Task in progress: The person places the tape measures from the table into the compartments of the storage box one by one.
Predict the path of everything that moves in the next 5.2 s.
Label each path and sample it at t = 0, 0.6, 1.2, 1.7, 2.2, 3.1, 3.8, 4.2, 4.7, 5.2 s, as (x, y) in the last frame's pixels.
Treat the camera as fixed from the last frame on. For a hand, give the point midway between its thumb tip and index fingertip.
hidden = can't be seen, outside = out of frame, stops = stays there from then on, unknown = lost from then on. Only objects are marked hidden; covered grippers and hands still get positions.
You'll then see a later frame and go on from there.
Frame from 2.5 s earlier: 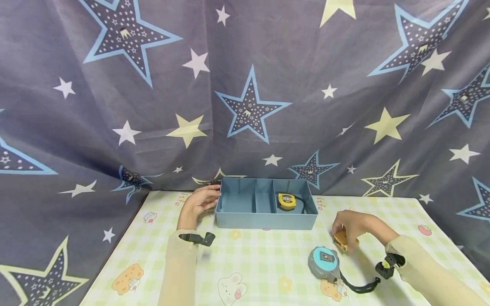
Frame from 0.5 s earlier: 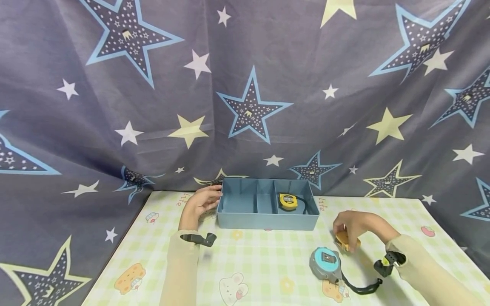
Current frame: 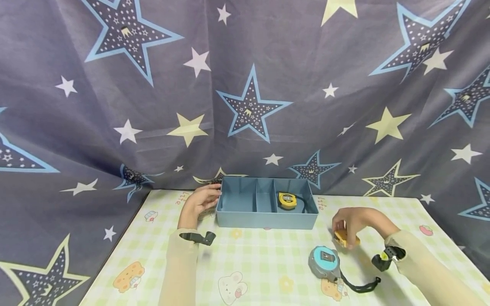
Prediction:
small orange tape measure: (344, 237) (331, 218) (323, 205) (307, 194) (292, 187) (272, 183) (266, 187) (265, 188) (265, 190) (265, 193)
right hand: (337, 239) (324, 221) (314, 207) (297, 195) (282, 187) (263, 184) (257, 187) (257, 189) (257, 190) (258, 194)

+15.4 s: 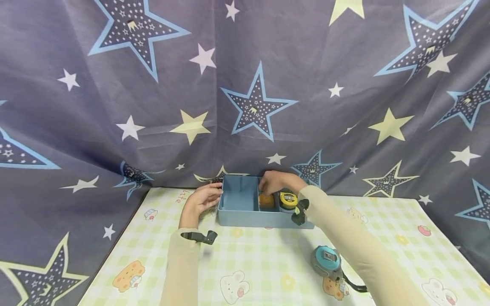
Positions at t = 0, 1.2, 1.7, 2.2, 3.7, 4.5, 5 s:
teal and gray tape measure with black strap: (326, 261) (326, 261) (326, 261) (326, 261) (323, 257) (317, 250) (315, 246)
right hand: (259, 195) (285, 215) (290, 221) (296, 239) (308, 256) (305, 253) (305, 249)

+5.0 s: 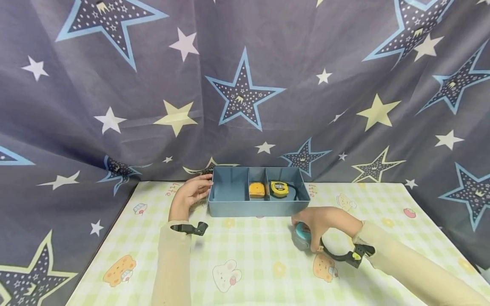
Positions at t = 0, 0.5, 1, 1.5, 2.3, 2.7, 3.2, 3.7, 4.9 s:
teal and gray tape measure with black strap: (305, 235) (299, 231) (295, 228) (285, 221) (279, 204) (278, 196) (276, 191) (275, 189) (280, 179)
right hand: (296, 238) (288, 232) (284, 231) (274, 225) (266, 207) (267, 198) (266, 191) (266, 189) (273, 176)

